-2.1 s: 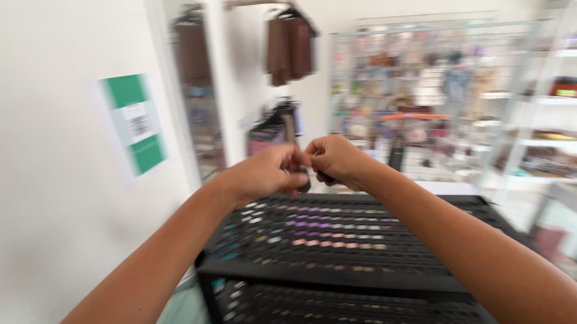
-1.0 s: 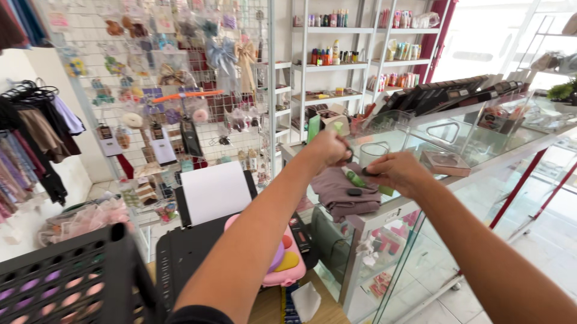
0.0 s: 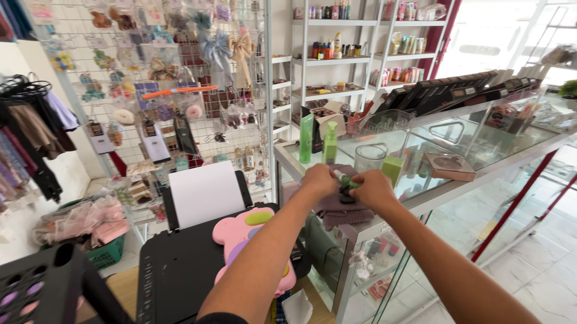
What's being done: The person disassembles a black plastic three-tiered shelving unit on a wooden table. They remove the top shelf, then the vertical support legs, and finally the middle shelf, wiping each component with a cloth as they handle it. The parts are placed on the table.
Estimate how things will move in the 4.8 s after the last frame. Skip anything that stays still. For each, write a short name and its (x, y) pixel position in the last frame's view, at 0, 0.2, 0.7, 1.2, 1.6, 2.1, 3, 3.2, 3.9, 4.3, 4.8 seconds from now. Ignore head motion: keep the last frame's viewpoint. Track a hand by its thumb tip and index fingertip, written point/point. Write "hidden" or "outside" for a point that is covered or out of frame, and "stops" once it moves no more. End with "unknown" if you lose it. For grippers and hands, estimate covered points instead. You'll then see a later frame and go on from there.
left hand: (332, 183)/(334, 178) (324, 166)/(320, 165) (185, 206)/(181, 197) outside/(60, 305) outside outside outside outside unknown
right hand: (353, 192)/(353, 179) (337, 184)/(342, 169) (168, 250)/(173, 228) outside outside (155, 266)/(156, 230) outside outside/(22, 271) unknown

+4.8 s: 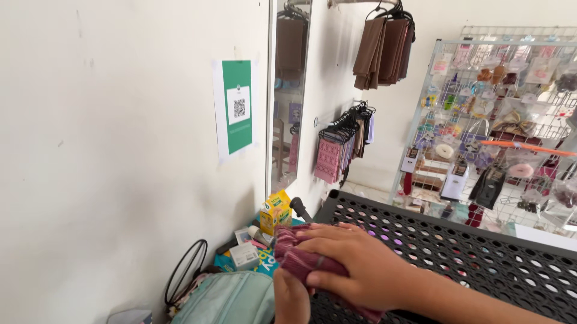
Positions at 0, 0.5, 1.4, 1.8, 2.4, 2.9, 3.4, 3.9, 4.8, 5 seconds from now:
maroon plaid cloth: (307, 259) (322, 251) outside (355, 207) outside (381, 275) outside outside outside outside
black perforated shelf panel: (455, 265) (455, 265) (455, 265) (455, 265) (455, 265) (455, 265) (455, 265) (467, 283) (483, 285) (482, 282)
left hand: (283, 260)/(313, 248) (292, 251)/(309, 239) (322, 217)/(321, 206) (324, 215)/(322, 207) (327, 217)/(317, 205) (322, 216)/(310, 219) (326, 213)/(317, 217) (274, 226)/(299, 240) (280, 258)/(302, 252) (286, 261)/(305, 255)
right hand: (317, 274)/(304, 250) (332, 266)/(321, 242) (566, 270)/(560, 249) (339, 227)/(344, 201) outside outside/(385, 265) outside outside outside outside

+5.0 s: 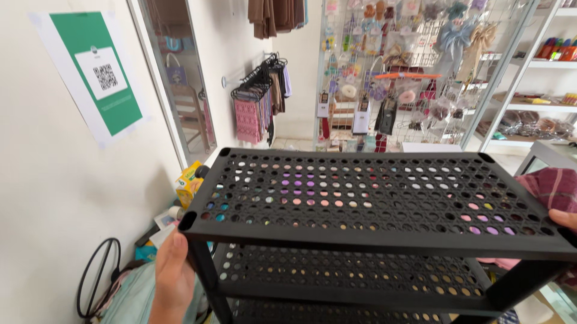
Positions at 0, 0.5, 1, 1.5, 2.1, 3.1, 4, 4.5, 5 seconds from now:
maroon plaid cloth: (552, 193) (552, 190) (539, 183) (542, 179) (540, 186) outside outside outside outside
black perforated shelf panel: (365, 196) (364, 197) (370, 201) (374, 195) (362, 194) (378, 171) (529, 165) outside outside
left hand: (176, 234)/(202, 222) (174, 226)/(202, 227) (208, 165)/(225, 179) (219, 160)/(232, 171) (213, 159)/(229, 169) (199, 113)/(226, 126) (324, 92)/(338, 101) (435, 60)/(497, 52) outside
right hand: (541, 208)/(521, 224) (538, 212)/(516, 235) (532, 198)/(502, 213) (531, 200)/(495, 221) (537, 196)/(530, 196) outside/(560, 187) outside outside outside

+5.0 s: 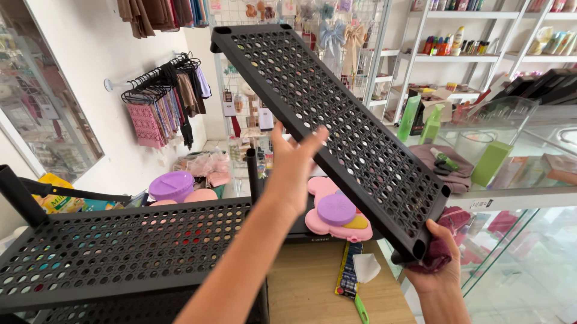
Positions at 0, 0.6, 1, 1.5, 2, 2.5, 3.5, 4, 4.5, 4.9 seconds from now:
maroon plaid cloth: (444, 238) (421, 271) (420, 263) (410, 265) (375, 245) (345, 245) (348, 245) (358, 237) (360, 237) (364, 239)
black perforated shelf panel: (334, 135) (329, 184) (333, 207) (335, 207) (316, 203) (297, 205) (295, 207) (292, 212) (292, 213) (262, 186)
left hand: (319, 132)/(288, 118) (313, 187)/(278, 169) (306, 198)/(291, 188) (302, 201)/(299, 194) (299, 207)/(288, 199) (317, 275)/(317, 231) (297, 272)/(316, 238) (294, 275)/(313, 243) (294, 279)/(313, 249) (308, 282)/(317, 245)
right hand: (429, 224)/(417, 210) (420, 255)/(420, 243) (420, 244)/(408, 244) (410, 265)/(390, 249) (367, 248)/(358, 236) (337, 245)/(332, 243) (347, 234)/(341, 231) (359, 227)/(353, 226) (360, 226)/(356, 225) (362, 225)/(358, 222)

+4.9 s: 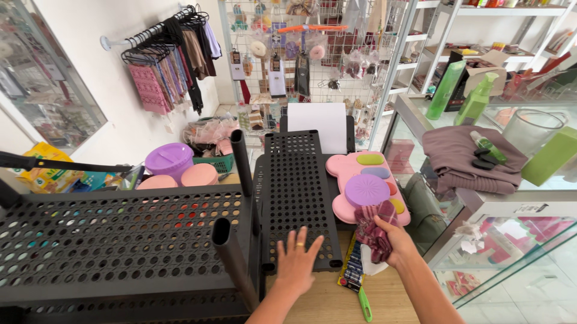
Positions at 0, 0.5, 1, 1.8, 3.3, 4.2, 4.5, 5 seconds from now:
maroon plaid cloth: (376, 231) (340, 187) (194, 191) (65, 229) (148, 227) outside (119, 205) outside
left hand: (309, 275)/(321, 236) (293, 259)/(284, 239) (162, 204)/(171, 195) (117, 230)/(117, 202) (77, 226)/(78, 201) (55, 228)/(42, 212) (47, 231)/(41, 211) (37, 233)/(37, 209)
right hand: (375, 215)/(371, 211) (361, 169)/(349, 162) (244, 185)/(247, 163) (133, 244)/(157, 207) (169, 248)/(189, 215) (68, 239)/(80, 206) (149, 209)/(173, 186) (69, 221)/(89, 205)

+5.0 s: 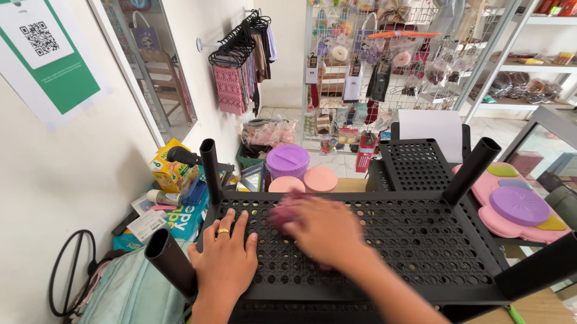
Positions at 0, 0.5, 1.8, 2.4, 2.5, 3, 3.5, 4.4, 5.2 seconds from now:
maroon plaid cloth: (298, 216) (374, 216) (272, 237) (300, 245) stops
black plastic support leg: (171, 263) (171, 263) (171, 263) (172, 266) (167, 271) (188, 208) (239, 179) (270, 136) outside
black plastic support leg: (212, 171) (212, 171) (212, 171) (212, 171) (212, 171) (212, 171) (212, 171) (251, 135) outside
left hand: (252, 237)/(242, 211) (252, 238)/(244, 213) (193, 270)/(185, 260) (203, 274)/(180, 255) (202, 276)/(179, 255) (195, 267)/(186, 253) (216, 189)/(196, 173) (228, 205)/(207, 174) outside/(567, 263)
right hand: (295, 226)/(298, 209) (344, 220)/(350, 196) (263, 274)/(248, 228) (156, 284)/(179, 258) (154, 281)/(179, 256) (176, 211)/(184, 191) (221, 170)/(221, 152) (248, 124)/(252, 122) outside

